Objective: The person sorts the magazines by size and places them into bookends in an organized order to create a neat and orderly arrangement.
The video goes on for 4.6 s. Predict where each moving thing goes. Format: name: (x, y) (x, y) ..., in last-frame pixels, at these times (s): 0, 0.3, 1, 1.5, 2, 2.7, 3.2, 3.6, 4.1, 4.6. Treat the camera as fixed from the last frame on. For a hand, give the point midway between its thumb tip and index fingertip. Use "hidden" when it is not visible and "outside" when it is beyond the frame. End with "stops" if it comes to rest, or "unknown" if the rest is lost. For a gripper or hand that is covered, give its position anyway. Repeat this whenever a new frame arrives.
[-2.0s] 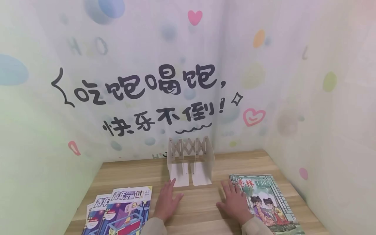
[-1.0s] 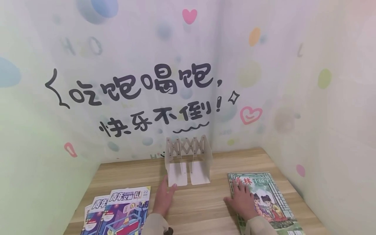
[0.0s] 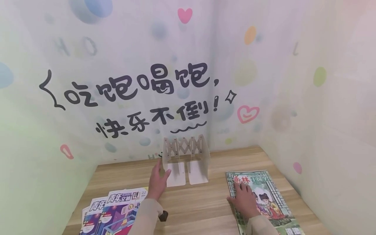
green illustrated magazine: (261, 200) (261, 200) (261, 200) (260, 200) (261, 200) (262, 200) (262, 200) (262, 199) (256, 199) (249, 202)
left hand: (164, 164) (164, 161) (166, 158) stops
right hand: (231, 190) (231, 191) (231, 190) (231, 189) (232, 188) (233, 190) (233, 185) (233, 183) (230, 184) (225, 186)

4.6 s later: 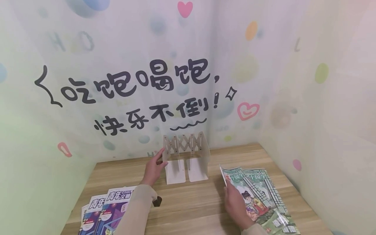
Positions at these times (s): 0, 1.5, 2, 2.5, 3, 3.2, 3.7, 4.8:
green illustrated magazine: (249, 199) (232, 199) (227, 200) (223, 200) (220, 198) (213, 199) (209, 196) (204, 186)
right hand: (225, 184) (211, 186) (208, 186) (206, 187) (206, 186) (204, 186) (204, 181) (204, 169)

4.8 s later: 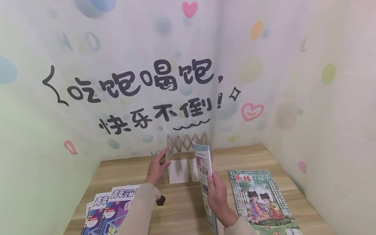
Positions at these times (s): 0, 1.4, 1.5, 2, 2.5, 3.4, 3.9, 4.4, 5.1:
green illustrated magazine: (207, 186) (207, 169) (207, 169) (204, 168) (204, 164) (203, 161) (206, 159) (207, 156) (202, 155)
right hand: (207, 170) (210, 161) (210, 160) (209, 162) (209, 160) (210, 162) (212, 163) (212, 161) (205, 164)

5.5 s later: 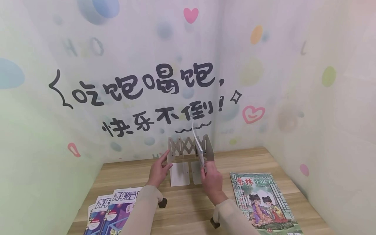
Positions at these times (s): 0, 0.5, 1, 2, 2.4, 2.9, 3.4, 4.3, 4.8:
right hand: (203, 167) (200, 166) (198, 168) (198, 171) (201, 174) (208, 179) (213, 183) (222, 190) (227, 192)

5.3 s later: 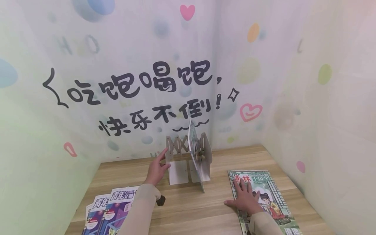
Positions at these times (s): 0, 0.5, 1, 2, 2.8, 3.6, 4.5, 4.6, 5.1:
green illustrated magazine: (262, 200) (262, 200) (262, 200) (263, 198) (266, 198) (261, 197) (251, 198) (251, 199) (246, 201)
right hand: (229, 191) (230, 191) (232, 190) (236, 188) (237, 181) (235, 181) (228, 185) (227, 186) (224, 188)

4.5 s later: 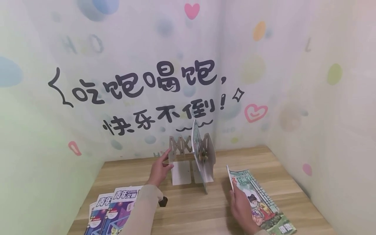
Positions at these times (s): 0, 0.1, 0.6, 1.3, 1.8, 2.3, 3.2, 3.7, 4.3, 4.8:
green illustrated magazine: (256, 201) (255, 202) (250, 204) (242, 204) (234, 202) (229, 201) (225, 201) (219, 200) (212, 195) (210, 191)
right hand: (231, 187) (231, 188) (227, 190) (221, 189) (216, 189) (213, 189) (211, 190) (210, 188) (209, 182) (210, 177)

